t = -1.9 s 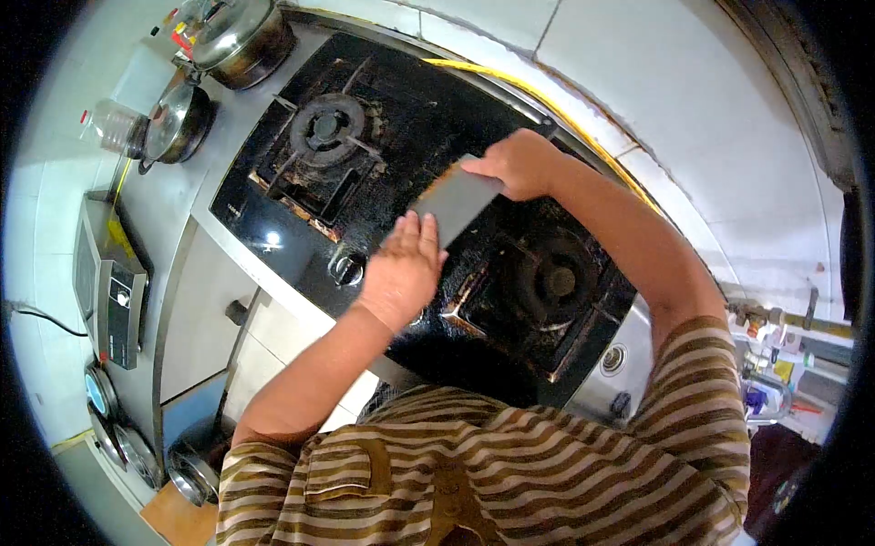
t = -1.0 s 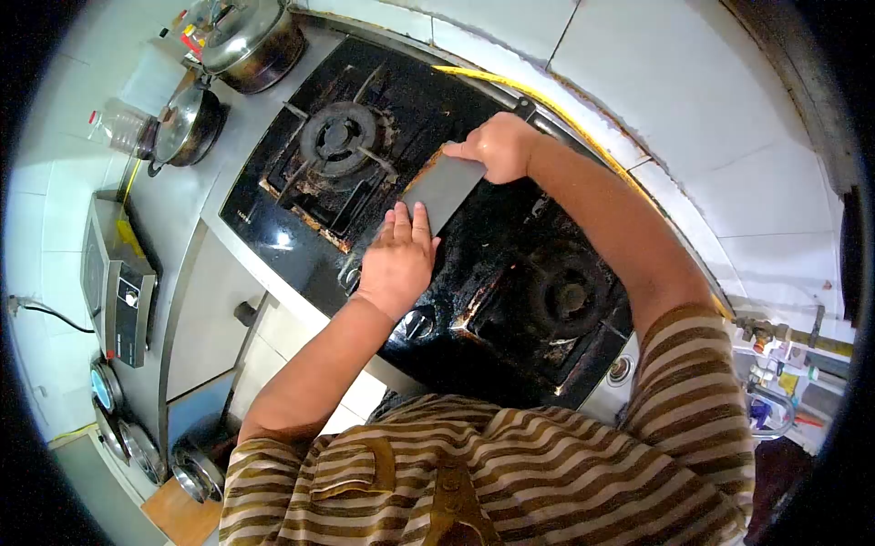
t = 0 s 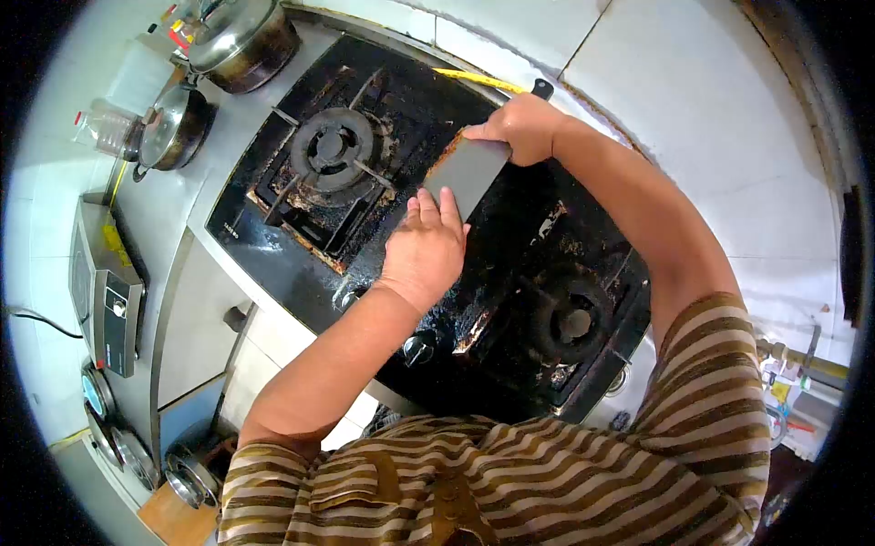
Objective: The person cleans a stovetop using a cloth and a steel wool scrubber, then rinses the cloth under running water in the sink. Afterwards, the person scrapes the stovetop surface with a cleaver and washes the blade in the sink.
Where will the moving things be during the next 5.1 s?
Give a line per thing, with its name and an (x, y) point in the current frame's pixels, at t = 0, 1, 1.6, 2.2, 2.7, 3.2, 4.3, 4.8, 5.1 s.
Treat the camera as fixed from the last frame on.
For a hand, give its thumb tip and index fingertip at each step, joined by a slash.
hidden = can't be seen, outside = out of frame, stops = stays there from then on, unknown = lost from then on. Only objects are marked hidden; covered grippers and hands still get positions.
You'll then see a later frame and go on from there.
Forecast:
steel cleaver with black handle: (468, 172) (433, 243) (433, 237) (420, 234) (416, 229) (417, 230) (485, 266) (484, 256) (457, 238)
left hand: (457, 228)/(440, 191) (431, 304)/(409, 267) (413, 300)/(407, 262) (396, 290)/(392, 250) (396, 283)/(391, 244) (400, 286)/(395, 246) (468, 332)/(467, 291) (464, 323)/(465, 280) (435, 306)/(441, 263)
right hand: (515, 154)/(463, 137) (489, 214)/(434, 196) (490, 204)/(443, 190) (478, 206)/(438, 184) (477, 199)/(435, 180) (479, 198)/(435, 182) (541, 225)/(488, 211) (540, 217)/(488, 201) (525, 204)/(470, 183)

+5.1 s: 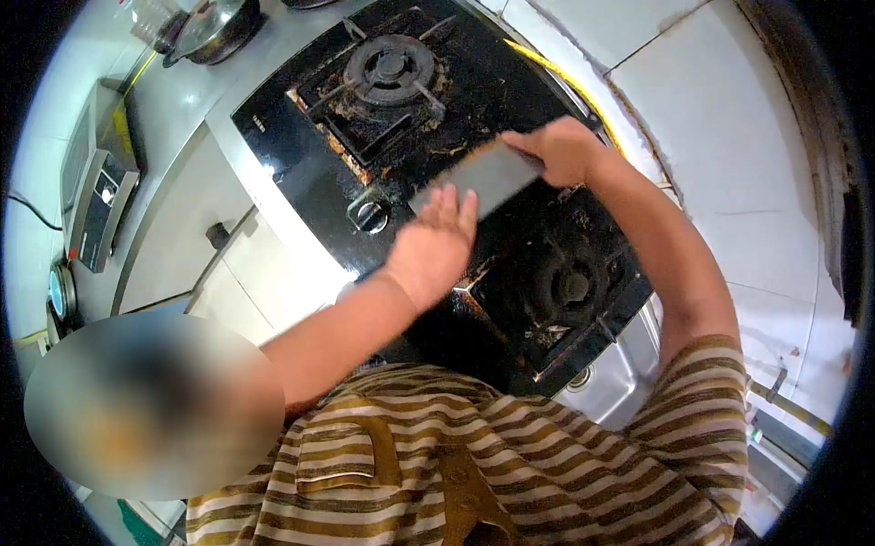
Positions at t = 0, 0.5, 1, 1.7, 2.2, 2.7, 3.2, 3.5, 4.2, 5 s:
steel cleaver with black handle: (488, 179) (472, 152) (473, 159) (552, 300) (515, 446) (495, 539) outside (550, 538) (629, 480) (654, 436)
left hand: (454, 234)/(471, 194) (439, 203)/(452, 165) (433, 214)/(447, 175) (337, 327)/(344, 309) (454, 339)/(458, 327) outside outside (564, 534)/(560, 532) (594, 426)/(599, 411) (634, 423)/(619, 423)
right hand: (554, 168)/(508, 137) (529, 141)/(488, 111) (533, 150)/(498, 115) (639, 308)/(632, 263) (570, 478)/(598, 461) outside outside outside (631, 496)/(645, 486) (655, 453)/(674, 437)

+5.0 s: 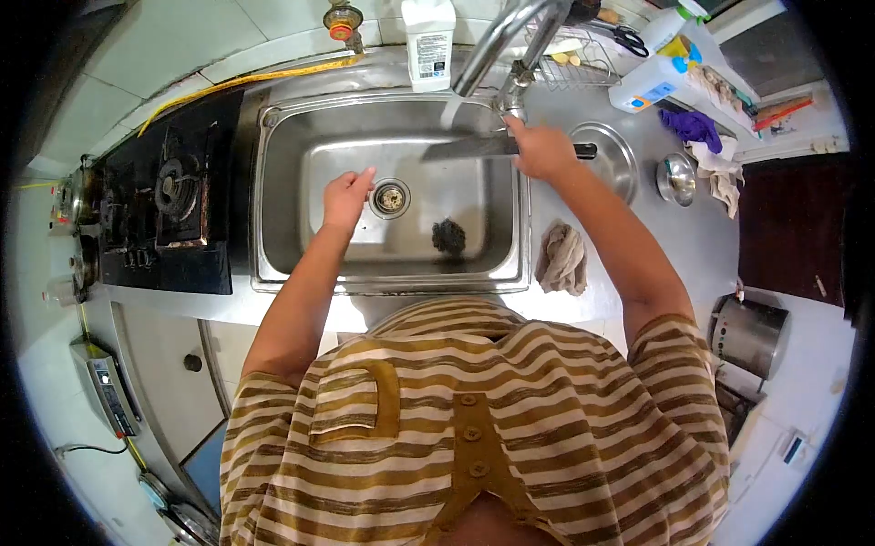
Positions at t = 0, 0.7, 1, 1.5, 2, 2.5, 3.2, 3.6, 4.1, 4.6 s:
steel cleaver with black handle: (474, 147) (415, 189) (456, 182) (442, 166) (412, 167) (414, 184) (404, 204) (411, 209) (405, 219) (420, 184)
steel wool scrubber: (448, 238) (448, 238) (448, 238) (441, 257) (382, 194) (393, 173) (414, 179) (384, 222) (431, 193) (361, 197)
left hand: (371, 169)/(367, 189) (437, 186)/(434, 159) (391, 221)/(378, 213) (444, 251)/(445, 247) (380, 199)/(369, 175) (389, 187)/(391, 163) (401, 171)/(404, 155) (376, 216)/(384, 205) (415, 188)/(421, 174) (345, 185)/(353, 184)
right hand: (521, 160)/(512, 117) (463, 198)/(445, 179) (488, 201)/(485, 185) (473, 187)/(474, 199) (433, 189)/(436, 194) (442, 208)/(443, 213) (449, 198)/(437, 191) (456, 202)/(445, 197) (439, 207)/(431, 203) (453, 198)/(448, 188)

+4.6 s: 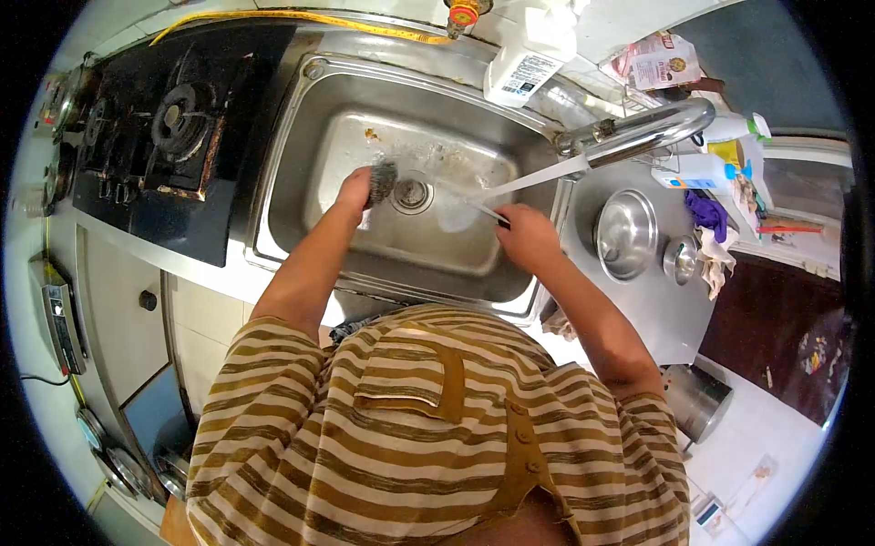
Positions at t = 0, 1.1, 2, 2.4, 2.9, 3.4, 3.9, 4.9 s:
steel cleaver with black handle: (468, 202) (467, 225) (468, 247) (523, 191) (529, 149) (387, 246) (148, 258) (163, 224)
steel wool scrubber: (381, 182) (429, 236) stops
chrome faucet handle: (574, 168) (574, 168) (574, 168) (574, 168) (576, 160) (550, 167) stops
left hand: (377, 171)/(384, 170) (404, 259)/(408, 243) (213, 303)/(218, 298) (207, 338)/(210, 333) (206, 346)/(209, 342) (137, 271)/(126, 256) (133, 260)/(137, 245) (143, 226)/(152, 218)
right hand: (498, 228)/(495, 215) (501, 270)/(504, 257) (496, 307)/(503, 298) (576, 218)/(576, 203) (580, 182)/(580, 170) (425, 308)/(424, 294) (173, 282)/(160, 267) (189, 244)/(188, 234)

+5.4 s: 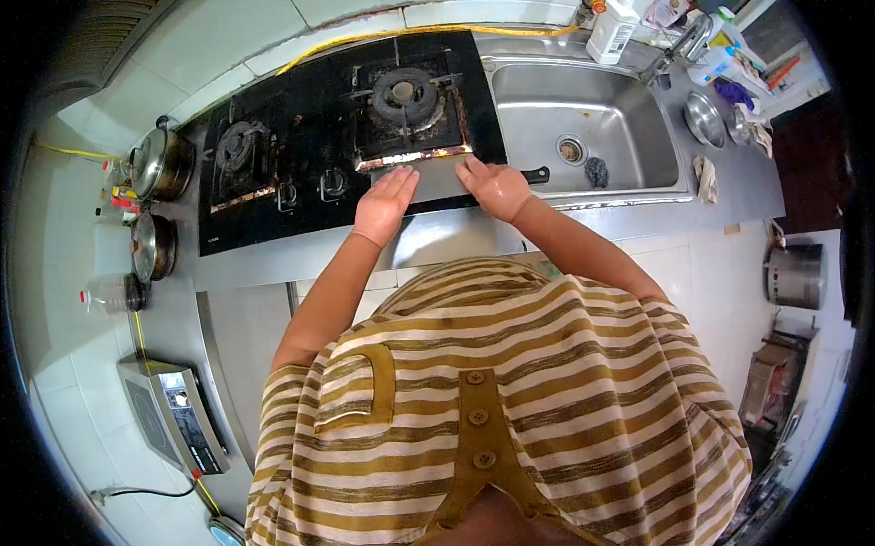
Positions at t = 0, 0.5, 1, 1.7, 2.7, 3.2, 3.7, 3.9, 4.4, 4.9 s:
steel cleaver with black handle: (431, 180) (409, 205) (402, 181) (413, 191) (445, 161) (443, 165) (418, 185) (407, 172) stops
left hand: (403, 194)/(414, 174) (370, 219)/(389, 199) (372, 195)/(384, 179) (381, 198)/(391, 182) (411, 172)/(425, 157) (406, 174)/(423, 164) (386, 196)/(399, 181) (371, 183)/(386, 167) stops
right hand: (475, 184)/(464, 168) (454, 212)/(441, 194) (448, 190)/(437, 176) (456, 197)/(446, 181) (490, 166)/(478, 156) (491, 173)/(480, 166) (464, 187)/(455, 177) (452, 175)/(443, 165) (445, 175)/(434, 162) (447, 175)/(441, 169)

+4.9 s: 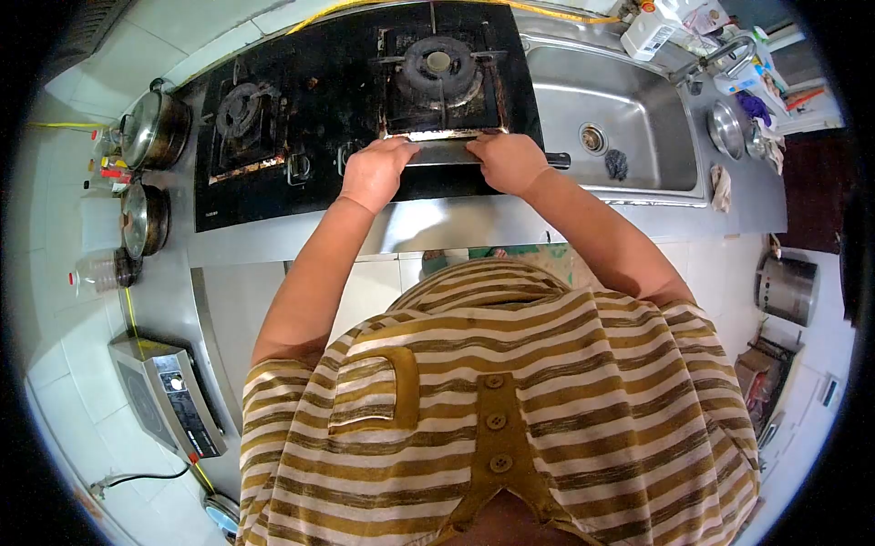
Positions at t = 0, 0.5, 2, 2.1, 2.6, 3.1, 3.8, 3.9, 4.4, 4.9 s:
steel cleaver with black handle: (436, 153) (431, 164) (438, 164) (436, 155) (444, 167) (491, 144) (492, 160) (489, 155) (483, 166) (564, 160)
left hand: (396, 159)/(414, 147) (394, 176)/(408, 161) (399, 172)/(409, 160) (396, 162)/(408, 150) (408, 173)/(416, 164) (455, 153)/(465, 140) (450, 164)/(465, 157) (449, 161)/(463, 154) (439, 167)/(456, 140) (440, 194)/(397, 163)
right hand: (485, 160)/(477, 151) (481, 171)/(471, 158) (491, 170)/(482, 161) (488, 163)/(481, 154) (498, 175)/(491, 169) (539, 153)/(527, 141) (541, 170)/(530, 163) (540, 167)/(527, 159) (537, 180)/(527, 168) (581, 203)/(580, 195)

